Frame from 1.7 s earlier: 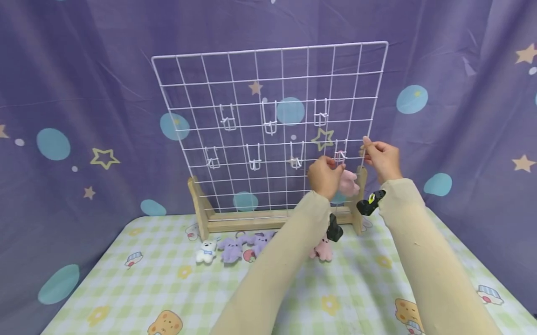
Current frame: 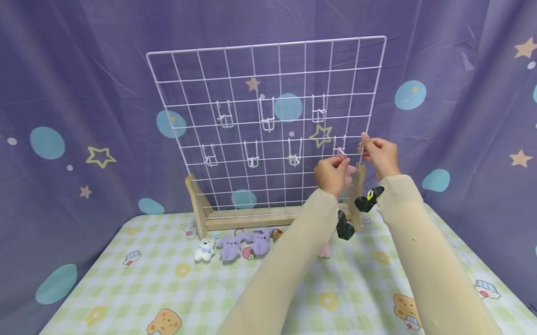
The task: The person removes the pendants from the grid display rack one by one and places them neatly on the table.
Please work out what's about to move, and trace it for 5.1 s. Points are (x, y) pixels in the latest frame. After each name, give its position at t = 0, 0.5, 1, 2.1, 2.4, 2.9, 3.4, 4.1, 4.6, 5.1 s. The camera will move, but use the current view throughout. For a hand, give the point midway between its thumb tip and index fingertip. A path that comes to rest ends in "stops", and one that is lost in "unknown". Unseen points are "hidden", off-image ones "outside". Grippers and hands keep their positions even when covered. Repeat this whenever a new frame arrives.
pink plush bunny pendant: (349, 178) (348, 180) (343, 182) (335, 187) (332, 198) (330, 217) (331, 239) (341, 248) (342, 240) (340, 238)
left hand: (339, 157) (340, 158) (338, 158) (329, 162) (326, 173) (322, 195) (325, 216) (337, 229) (333, 217) (329, 213)

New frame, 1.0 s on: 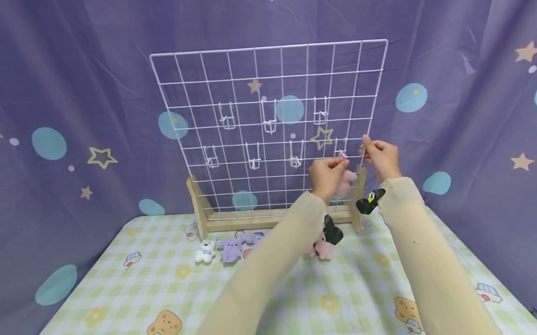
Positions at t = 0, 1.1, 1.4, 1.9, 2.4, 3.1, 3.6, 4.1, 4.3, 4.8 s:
pink plush bunny pendant: (345, 184) (337, 189) (334, 200) (331, 219) (333, 241) (342, 250) (343, 243) stops
left hand: (339, 160) (331, 164) (327, 175) (323, 197) (327, 218) (339, 231) (334, 219) (330, 215) stops

